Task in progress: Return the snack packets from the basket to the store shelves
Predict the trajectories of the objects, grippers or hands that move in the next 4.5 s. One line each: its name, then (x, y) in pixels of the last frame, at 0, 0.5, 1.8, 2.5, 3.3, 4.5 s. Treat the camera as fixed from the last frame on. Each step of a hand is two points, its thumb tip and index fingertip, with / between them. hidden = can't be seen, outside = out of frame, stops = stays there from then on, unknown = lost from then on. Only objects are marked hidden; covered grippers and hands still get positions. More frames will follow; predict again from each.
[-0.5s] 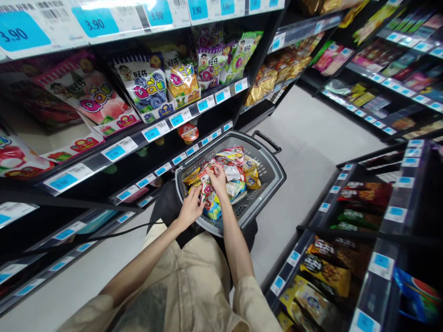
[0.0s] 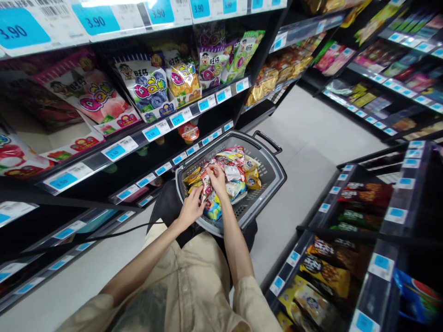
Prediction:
pink and white QQ candy packet: (206, 185) (206, 186) (210, 181) (210, 181) (210, 181) (174, 201)
left hand: (204, 202)/(204, 187) (204, 202)/(204, 187) (204, 200)/(202, 182) (204, 200)/(203, 182) (204, 199)/(202, 181) (135, 211)/(147, 203)
right hand: (207, 169)/(209, 167) (206, 169)/(207, 168) (218, 166)/(223, 165) (218, 165)/(222, 165) (219, 165)/(221, 166) (182, 216)/(179, 203)

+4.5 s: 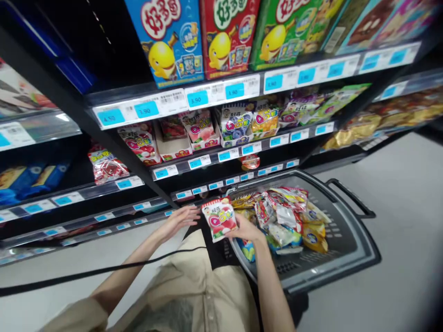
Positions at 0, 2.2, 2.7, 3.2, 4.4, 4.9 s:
pink and white QQ candy packet: (220, 219) hidden (93, 154) (97, 155) hidden (98, 154)
left hand: (192, 212)/(198, 210) (98, 121)/(97, 119) (92, 113)/(115, 123) (127, 136)/(119, 139) unknown
right hand: (225, 237)/(224, 222) (226, 210)/(226, 206) stops

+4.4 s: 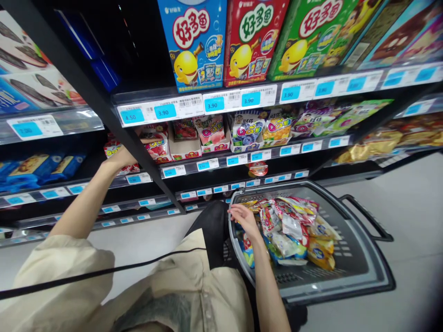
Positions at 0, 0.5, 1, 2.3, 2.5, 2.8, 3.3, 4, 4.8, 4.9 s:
dark red QQ candy packet: hidden hidden hidden (281, 209) (281, 209) (281, 209) (284, 208) (296, 212) stops
right hand: (230, 211)/(231, 207) (230, 212)/(230, 208) (230, 210)/(229, 206) (243, 209)/(242, 211) (241, 208)/(238, 207) (259, 221)/(259, 220) (280, 222)/(279, 215) (302, 211)/(313, 211) (319, 214)/(321, 214) (320, 214)/(320, 212)

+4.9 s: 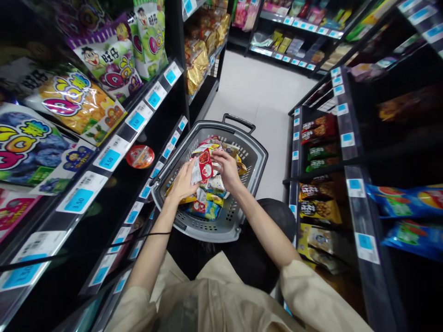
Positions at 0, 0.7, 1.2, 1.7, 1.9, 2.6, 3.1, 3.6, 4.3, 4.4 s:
dark red QQ candy packet: (202, 168) (205, 165) (203, 167) (212, 167) (212, 165) (207, 170) (193, 162) (187, 173) (194, 177) (194, 177)
left hand: (199, 181)/(196, 157) (201, 180)/(192, 155) (199, 180)/(196, 156) (203, 184)/(199, 161) (206, 184)/(200, 161) (208, 190)/(194, 160) (194, 174)/(175, 155) unknown
right hand: (212, 157)/(212, 153) (209, 154)/(213, 160) (208, 155)/(209, 158) (211, 158)/(214, 156) (210, 158)/(215, 156) (205, 160)/(209, 158) (196, 172)/(201, 164) (189, 186)/(187, 177) (191, 186)/(186, 171) (190, 186)/(187, 171)

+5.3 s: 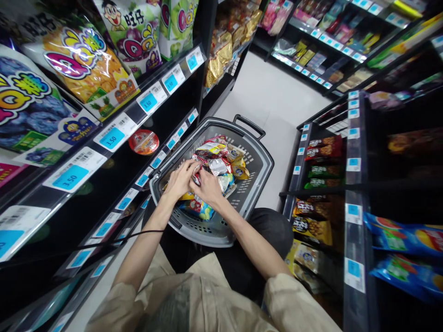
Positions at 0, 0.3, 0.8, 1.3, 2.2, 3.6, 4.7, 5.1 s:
dark red QQ candy packet: (197, 172) (198, 168) (207, 164) (121, 209) outside outside hidden hidden
left hand: (192, 177)/(201, 163) (193, 175)/(193, 152) (194, 179)/(193, 162) (35, 264)/(44, 259) outside outside (188, 179)/(188, 178) (204, 177)/(206, 177)
right hand: (190, 178)/(194, 174) (194, 171)/(196, 168) (209, 159)/(205, 167) (167, 219)/(156, 193) (172, 218)/(154, 189) (171, 218)/(153, 192) (171, 230)/(157, 221) (168, 234)/(156, 226)

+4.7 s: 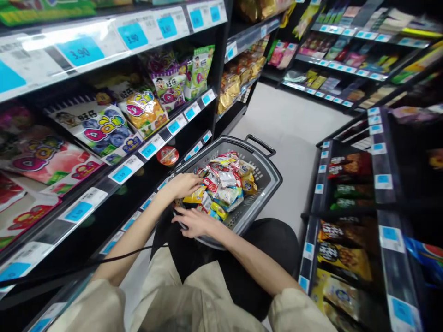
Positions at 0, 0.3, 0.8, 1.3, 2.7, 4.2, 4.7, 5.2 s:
red and white QQ candy packet: (226, 179) (226, 179) (226, 179) hidden (238, 160) hidden hidden (265, 168)
left hand: (200, 186)/(201, 186) (215, 187)/(217, 188) (216, 193)/(222, 187) (221, 182)/(222, 182) (231, 178)/(228, 168) (223, 173)/(226, 155) (224, 174)/(226, 157) (222, 184)/(231, 170)
right hand: (182, 232)/(172, 223) (180, 234)/(171, 226) (191, 250)/(178, 239) (220, 176)/(218, 168) (245, 153)/(250, 151) unknown

